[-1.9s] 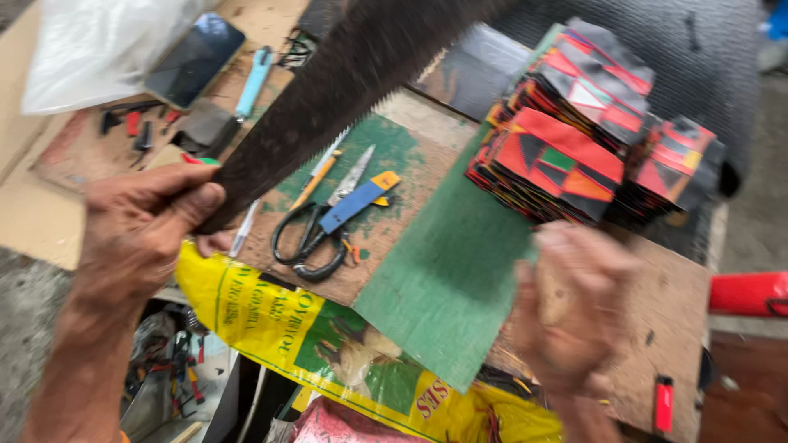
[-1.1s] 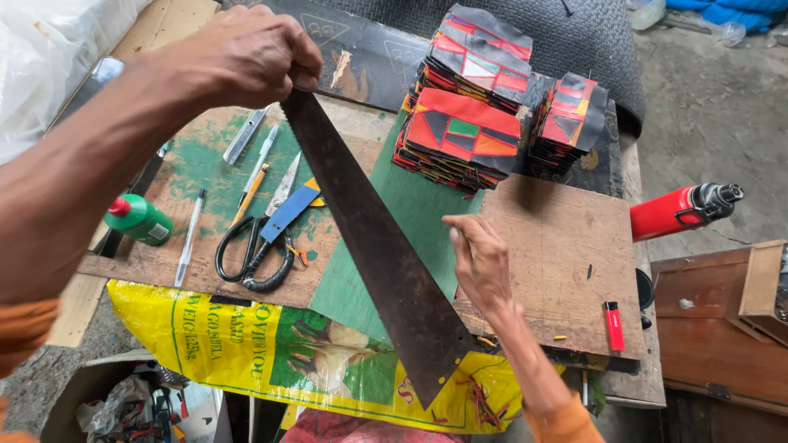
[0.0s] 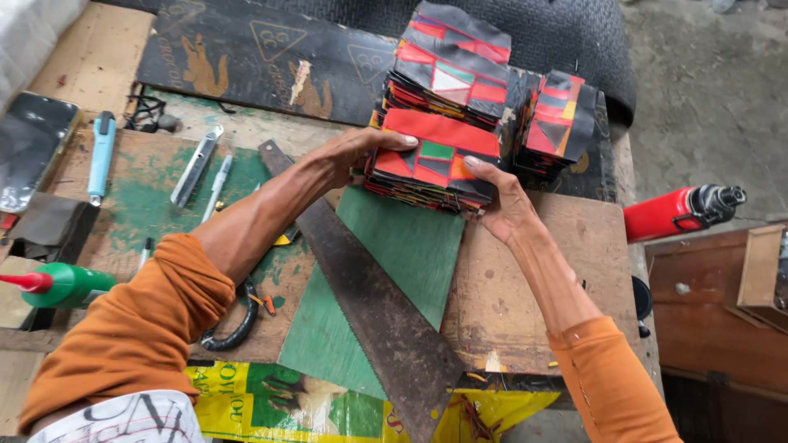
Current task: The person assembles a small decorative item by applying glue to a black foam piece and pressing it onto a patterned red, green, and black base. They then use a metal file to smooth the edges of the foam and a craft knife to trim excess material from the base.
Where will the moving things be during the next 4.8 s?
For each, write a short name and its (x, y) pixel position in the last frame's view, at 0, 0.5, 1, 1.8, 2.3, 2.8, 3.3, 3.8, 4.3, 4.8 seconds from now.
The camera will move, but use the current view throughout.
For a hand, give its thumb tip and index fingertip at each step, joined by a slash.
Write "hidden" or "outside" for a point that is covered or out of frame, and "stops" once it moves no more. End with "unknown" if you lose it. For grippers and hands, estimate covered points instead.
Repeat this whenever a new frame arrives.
handleless saw blade: (367, 299) (367, 299) (367, 299) (368, 281) (379, 290) (347, 318) (323, 338) (336, 341) (221, 329) (214, 347)
stack of red patterned pieces with green patch: (431, 160) (440, 170) (486, 218) (583, 258) stops
single red, green and black patterned piece: hidden hidden hidden hidden hidden hidden (627, 251) (643, 252) (651, 185) (341, 276)
left hand: (411, 144)/(404, 149) (416, 160)/(415, 164) (483, 245)/(468, 225) outside/(445, 375) (457, 419)/(460, 373) unknown
right hand: (474, 162)/(467, 163) (534, 254)/(565, 233) (519, 238)/(498, 221) (461, 230)/(459, 217) (482, 231)/(480, 211) (654, 259)/(683, 227) (616, 251)/(642, 206) (640, 231)/(665, 209) (665, 278)/(688, 264) (404, 339)/(413, 303)

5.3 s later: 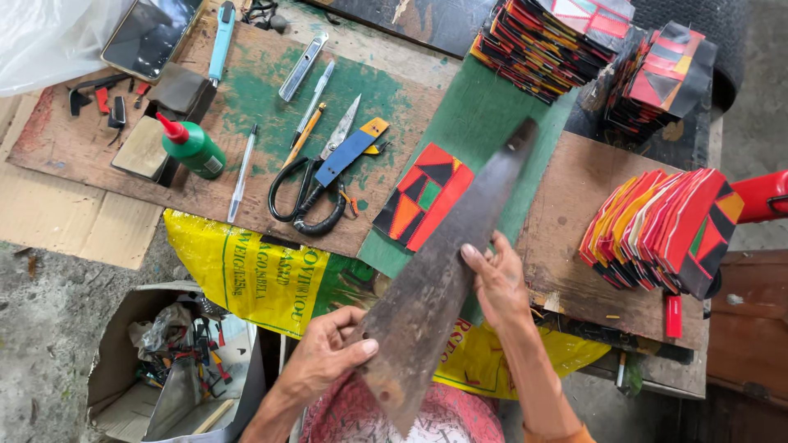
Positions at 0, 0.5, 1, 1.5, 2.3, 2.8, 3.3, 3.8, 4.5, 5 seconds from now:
handleless saw blade: (437, 283) (400, 258) (402, 249) (404, 245) (548, 72) (474, 202) (475, 195) (495, 190) (495, 180) (477, 164)
tall stack of patterned pieces with white triangle: (554, 43) (554, 43) (555, 5) outside outside (539, 6) stops
left hand: (375, 343)/(381, 323) (312, 315)/(321, 298) (312, 286)/(318, 272) (314, 299)/(320, 276) (368, 199)/(362, 177) (390, 200)/(380, 190) (394, 197)/(383, 177) (387, 219)/(379, 186) (427, 306)/(433, 305) (393, 292)/(390, 293)
right hand: (465, 248)/(475, 221) (514, 130)/(563, 84) (513, 76)/(551, 13) (524, 47)/outside (521, 174)/(541, 152) (468, 227)/(475, 217) (468, 230)/(486, 210) (480, 280)/(498, 269) (437, 331)/(432, 323) (474, 214)/(483, 194)

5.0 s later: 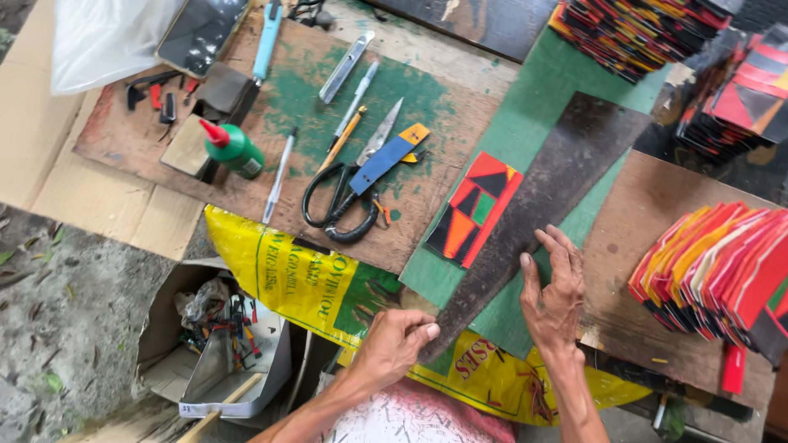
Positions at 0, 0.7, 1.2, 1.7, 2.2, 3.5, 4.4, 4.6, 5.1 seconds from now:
silver craft knife: (346, 68) (346, 68) (365, 40) (485, 203) (492, 214) (568, 116) (509, 105) (495, 97) (483, 103)
box with tan sharpening stone: (191, 148) (191, 148) (191, 148) (191, 148) (188, 134) (437, 102) (417, 75) (435, 88) (432, 89)
dark sharpening block: (223, 90) (223, 90) (223, 90) (223, 90) (222, 95) (517, 121) (464, 99) (466, 104) (466, 110)
left hand: (433, 338)/(430, 336) (339, 125)/(338, 129) (355, 64)/(351, 62) (313, 207)/(313, 202) (211, 158)/(184, 131) (407, 103)/(444, 71) (393, 134)/(396, 126) (410, 104)/(431, 65) (409, 99)/(431, 66)
right hand: (528, 261)/(540, 240) (527, 264)/(536, 249) (523, 259)/(540, 237) (480, 200)/(463, 191) (488, 217)/(475, 207) (535, 146)/(554, 117) (470, 130)/(500, 87) (469, 128)/(496, 88) (467, 136)/(487, 100)

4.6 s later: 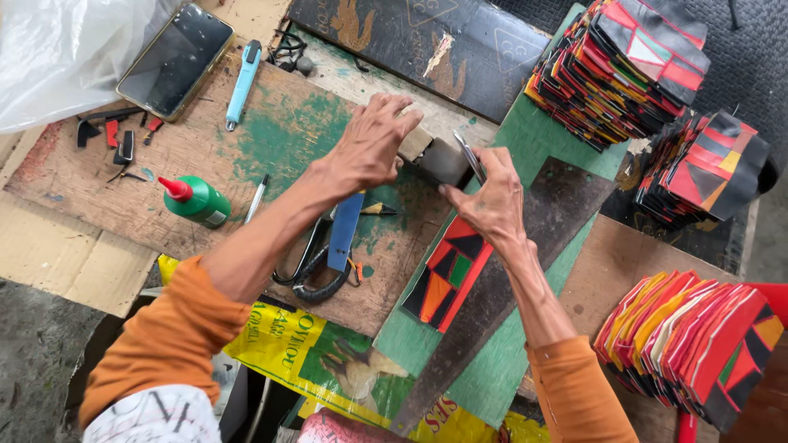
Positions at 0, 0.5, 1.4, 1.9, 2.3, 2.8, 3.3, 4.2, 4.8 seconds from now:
silver craft knife: (472, 160) (460, 163) (479, 271) (330, 248) (326, 268) (429, 342) (439, 345) (454, 343) (453, 295)
green bottle with red nozzle: (196, 201) (196, 201) (253, 157) (379, 132) (398, 149) (401, 159) (400, 160) (400, 160) (340, 161)
black-handled scissors: (316, 256) (316, 256) (316, 256) (307, 256) (248, 219) stops
blue and yellow flat knife: (345, 230) (345, 230) (345, 230) (342, 216) (285, 196) stops
left hand: (387, 157)/(409, 121) (385, 150)/(409, 120) (289, 181)/(258, 134) (383, 159)/(389, 105) (377, 157)/(396, 136) (385, 182)/(402, 145) (384, 172)/(402, 144) (385, 179)/(396, 152) (360, 191)/(336, 141)
right hand: (446, 188)/(474, 150) (443, 195)/(464, 159) (473, 275)/(461, 259) (330, 269)/(338, 227) (336, 303)/(334, 260) (425, 365)/(430, 324) (433, 367)/(440, 328) (452, 362)/(456, 323) (455, 314)/(450, 287)

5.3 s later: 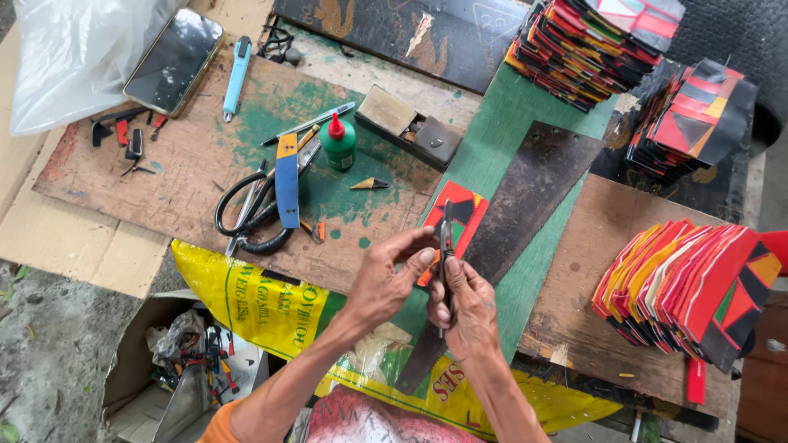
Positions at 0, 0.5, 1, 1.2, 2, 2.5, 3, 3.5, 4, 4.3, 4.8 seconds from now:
silver craft knife: (445, 256) (406, 173) (398, 163) (388, 163) (389, 153) (391, 179) (396, 177) (389, 163) (396, 185) (380, 187) (379, 171)
left hand: (430, 250)/(437, 233) (420, 182)/(419, 171) (416, 153)/(419, 148) (419, 153)/(419, 157) (421, 150)/(421, 146) (416, 158)/(418, 155) (419, 160)/(419, 158) (424, 154)/(421, 149) (419, 158)/(415, 150) (410, 166)/(410, 159) (412, 162)/(410, 156)
right hand: (458, 261)/(442, 270) (473, 241)/(465, 231) (444, 159)/(466, 133) (445, 160)/(465, 133) (445, 163)/(460, 140) (443, 162)/(459, 141) (443, 162)/(458, 140) (445, 161)/(459, 139) (443, 159)/(459, 136) (440, 165)/(456, 141) (438, 166)/(454, 141)

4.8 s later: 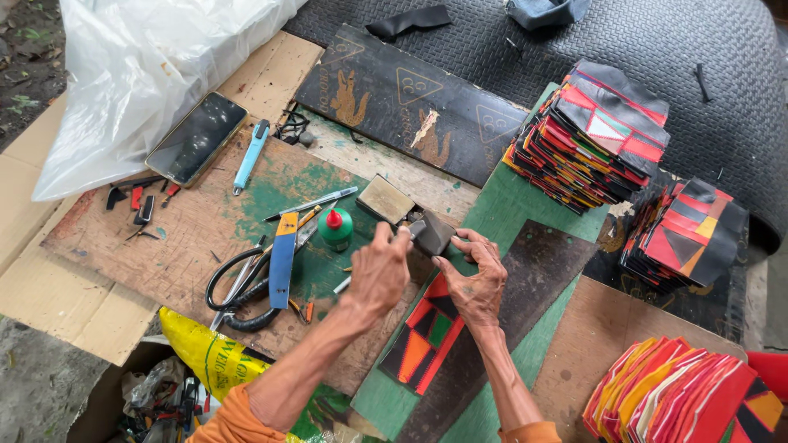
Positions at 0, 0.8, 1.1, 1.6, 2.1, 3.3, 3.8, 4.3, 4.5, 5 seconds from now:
silver craft knife: (377, 261) (395, 234) (401, 270) (392, 254) (400, 262) (396, 241) (401, 268) (394, 250) stops
left hand: (410, 256)/(409, 247) (412, 239)/(403, 252) (412, 248)/(406, 273) (410, 247)/(407, 268) (409, 253)/(409, 268) (416, 237)/(408, 261) (410, 246)/(404, 266) (409, 245)/(406, 267) (407, 249)/(407, 267) (407, 254)/(406, 267)

